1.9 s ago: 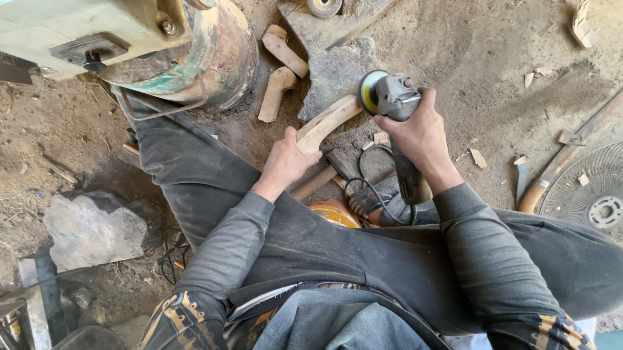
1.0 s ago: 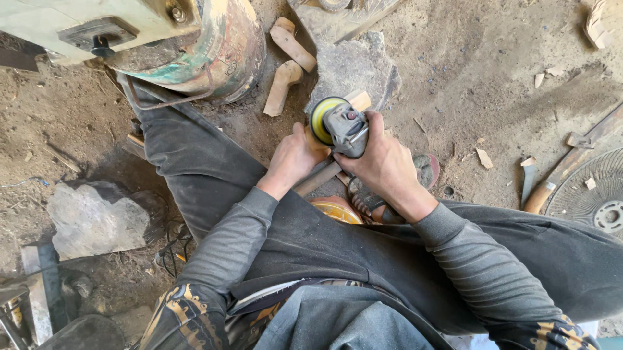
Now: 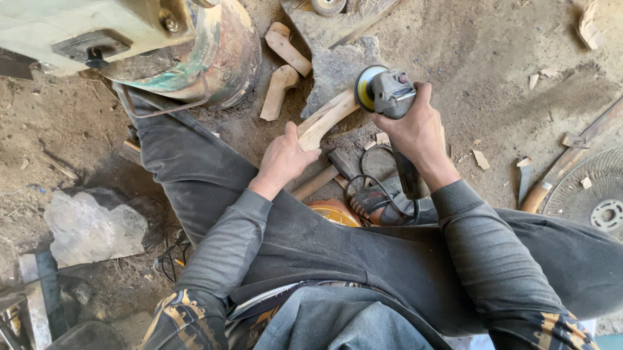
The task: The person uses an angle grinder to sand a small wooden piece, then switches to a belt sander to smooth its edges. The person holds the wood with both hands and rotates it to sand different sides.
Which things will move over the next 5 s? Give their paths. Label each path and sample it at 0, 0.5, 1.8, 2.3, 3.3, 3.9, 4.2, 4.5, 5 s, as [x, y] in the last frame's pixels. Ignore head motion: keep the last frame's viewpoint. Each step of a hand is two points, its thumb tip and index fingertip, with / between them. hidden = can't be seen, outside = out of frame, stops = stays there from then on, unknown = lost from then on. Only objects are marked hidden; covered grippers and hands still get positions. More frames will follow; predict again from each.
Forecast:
angle grinder with yellow disc: [394, 103] [340, 135] [340, 135] [406, 100] [388, 105] [397, 109] [395, 114] [376, 129] [376, 132]
curved wooden handle piece: [325, 120] [309, 139] [309, 139] [324, 119] stops
left hand: [318, 152]/[294, 135] [317, 150]/[292, 134] [316, 151]/[291, 134] [314, 152]/[290, 132] [314, 153]/[290, 135] [301, 122]/[299, 119] [295, 115]/[302, 122] [295, 109]/[301, 116] [295, 111]/[300, 118]
right hand: [376, 118]/[417, 87] [332, 157]/[362, 110] [331, 157]/[361, 112] [386, 114]/[429, 86] [374, 120]/[411, 88] [377, 122]/[420, 90] [377, 130]/[419, 95] [364, 145]/[400, 106] [365, 149]/[397, 113]

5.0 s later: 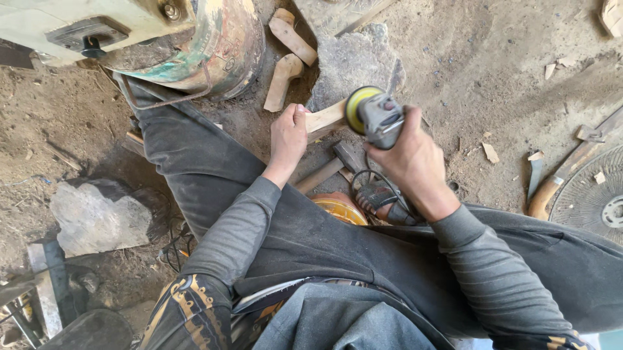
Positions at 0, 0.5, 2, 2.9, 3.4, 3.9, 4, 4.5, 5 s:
angle grinder with yellow disc: [383, 129] [398, 117] [370, 135] [400, 112] [394, 112] [436, 94] [444, 89] [449, 92] [399, 109]
curved wooden handle piece: [328, 118] [332, 118] [321, 121] [332, 117] [329, 114] [324, 110] [326, 107] [326, 91] [323, 113]
left hand: [300, 105]/[305, 112] [300, 105]/[306, 114] [300, 105]/[305, 114] [298, 102]/[303, 111] [296, 103]/[300, 112] [348, 88]/[345, 78] [361, 85]/[358, 68] [321, 116]/[303, 102] [315, 139]/[304, 126]
right hand: [371, 146]/[406, 110] [382, 132]/[422, 99] [358, 153]/[394, 112] [380, 126]/[424, 95] [381, 128]/[419, 97] [418, 93]/[457, 77] [425, 88]/[467, 70] [430, 89]/[470, 73] [381, 125]/[423, 88]

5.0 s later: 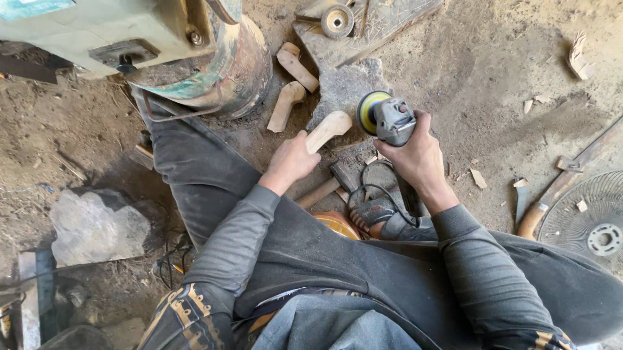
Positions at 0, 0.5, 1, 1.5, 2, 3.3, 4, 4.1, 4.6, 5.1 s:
angle grinder with yellow disc: [395, 129] [381, 136] [373, 139] [377, 136] [373, 136] [424, 125] [407, 126] [397, 130] [423, 134] [390, 136]
curved wooden handle piece: [324, 131] [324, 129] [323, 129] [322, 128] [316, 123] [351, 134] [356, 137] [356, 140] [357, 136] [352, 142]
left hand: [316, 155]/[306, 142] [318, 152]/[308, 142] [318, 151]/[308, 143] [312, 150]/[304, 138] [305, 142]/[302, 123] [359, 158]/[340, 148] [362, 161]/[346, 150] [362, 160]/[345, 150] [358, 158]/[343, 148] [357, 158]/[340, 148]
right hand: [378, 143]/[417, 111] [366, 152]/[403, 118] [363, 156]/[397, 119] [365, 152]/[400, 116] [362, 153]/[397, 115] [403, 131]/[445, 110] [389, 139]/[428, 112] [385, 147]/[423, 113] [404, 135]/[442, 124] [380, 155]/[414, 118]

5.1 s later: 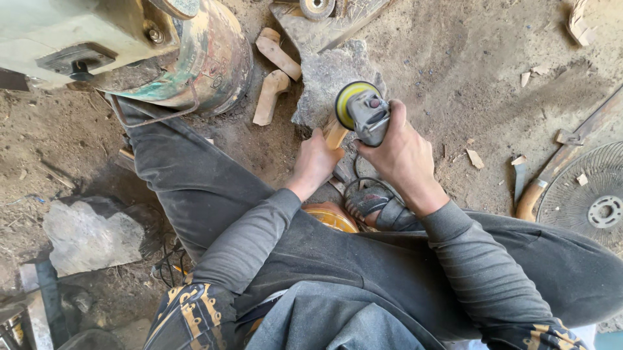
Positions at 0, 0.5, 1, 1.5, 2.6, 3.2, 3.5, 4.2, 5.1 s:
angle grinder with yellow disc: [370, 125] [408, 114] [396, 115] [381, 123] [368, 123] [371, 120] [371, 119] [364, 126] [370, 118]
curved wooden handle piece: [335, 133] [337, 129] [317, 123] [314, 126] [305, 130] stops
left hand: [341, 149]/[323, 139] [330, 149]/[318, 138] [300, 144]/[304, 115] [292, 143]/[289, 132] [292, 151]/[291, 130] [293, 153]/[291, 136] stops
right hand: [361, 147]/[394, 105] [387, 124]/[430, 104] [376, 130]/[420, 99] [365, 138]/[403, 100] [352, 138]/[387, 103] [354, 136]/[389, 100] [353, 136]/[390, 100] [352, 139]/[387, 102] [356, 135]/[394, 102]

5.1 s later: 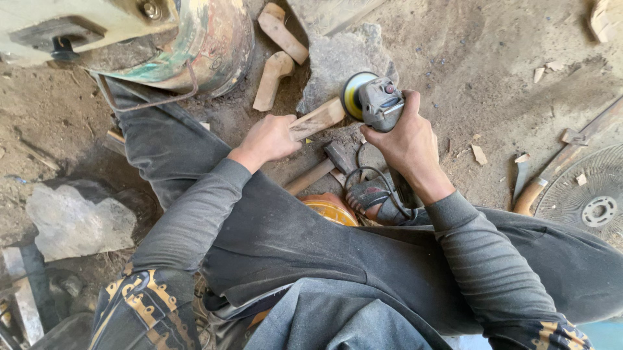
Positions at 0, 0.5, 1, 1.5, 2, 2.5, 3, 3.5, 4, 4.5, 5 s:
angle grinder with yellow disc: [381, 113] [378, 121] [377, 119] [371, 119] [371, 119] [368, 121] [405, 107] [412, 111] [401, 108] [399, 105] [413, 103]
curved wooden handle piece: [314, 121] [313, 123] [313, 122] [311, 121] [312, 122] [312, 121] [322, 136] [347, 121] [349, 123] [347, 121] [343, 118]
left hand: [297, 143]/[293, 128] [303, 143]/[301, 124] [304, 141]/[302, 122] [302, 143]/[300, 120] [302, 143]/[299, 120] [301, 142]/[298, 119] [315, 154]/[299, 141] [359, 153]/[343, 139] [346, 154]/[334, 138] [342, 152]/[328, 135] [329, 147]/[321, 129]
right hand: [365, 129]/[406, 97] [362, 137]/[400, 101] [362, 137]/[401, 98] [360, 137]/[398, 97] [359, 136]/[396, 95] [358, 138]/[395, 97] [383, 120]/[429, 87] [389, 123]/[436, 93] [382, 122]/[426, 88] [381, 120]/[425, 84] [391, 116]/[437, 82]

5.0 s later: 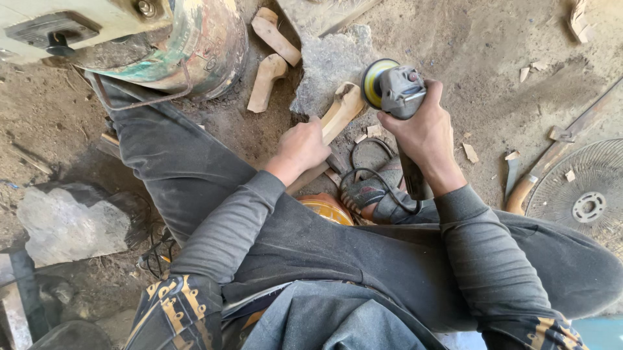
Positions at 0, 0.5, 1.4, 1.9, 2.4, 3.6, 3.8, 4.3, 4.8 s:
angle grinder with yellow disc: [402, 101] [408, 102] [387, 96] [381, 106] [379, 105] [377, 106] [378, 102] [385, 101] [381, 113]
curved wooden handle piece: [335, 118] [327, 119] [315, 90] [315, 90] [315, 91] [311, 85] [311, 86] [315, 92] [315, 101]
left hand: [321, 146]/[313, 129] [306, 143]/[302, 125] [294, 63]/[289, 67] [290, 66]/[287, 75] [288, 69]/[284, 79] [291, 55]/[286, 62] [292, 55]/[286, 62] [293, 64]/[287, 73] [290, 82]/[285, 92]
right hand: [381, 114]/[425, 80] [386, 114]/[432, 83] [371, 113]/[412, 78] [368, 123]/[407, 83] [365, 122]/[404, 84] [361, 123]/[399, 83] [362, 120]/[403, 80] [367, 119]/[409, 81] [363, 130]/[403, 92]

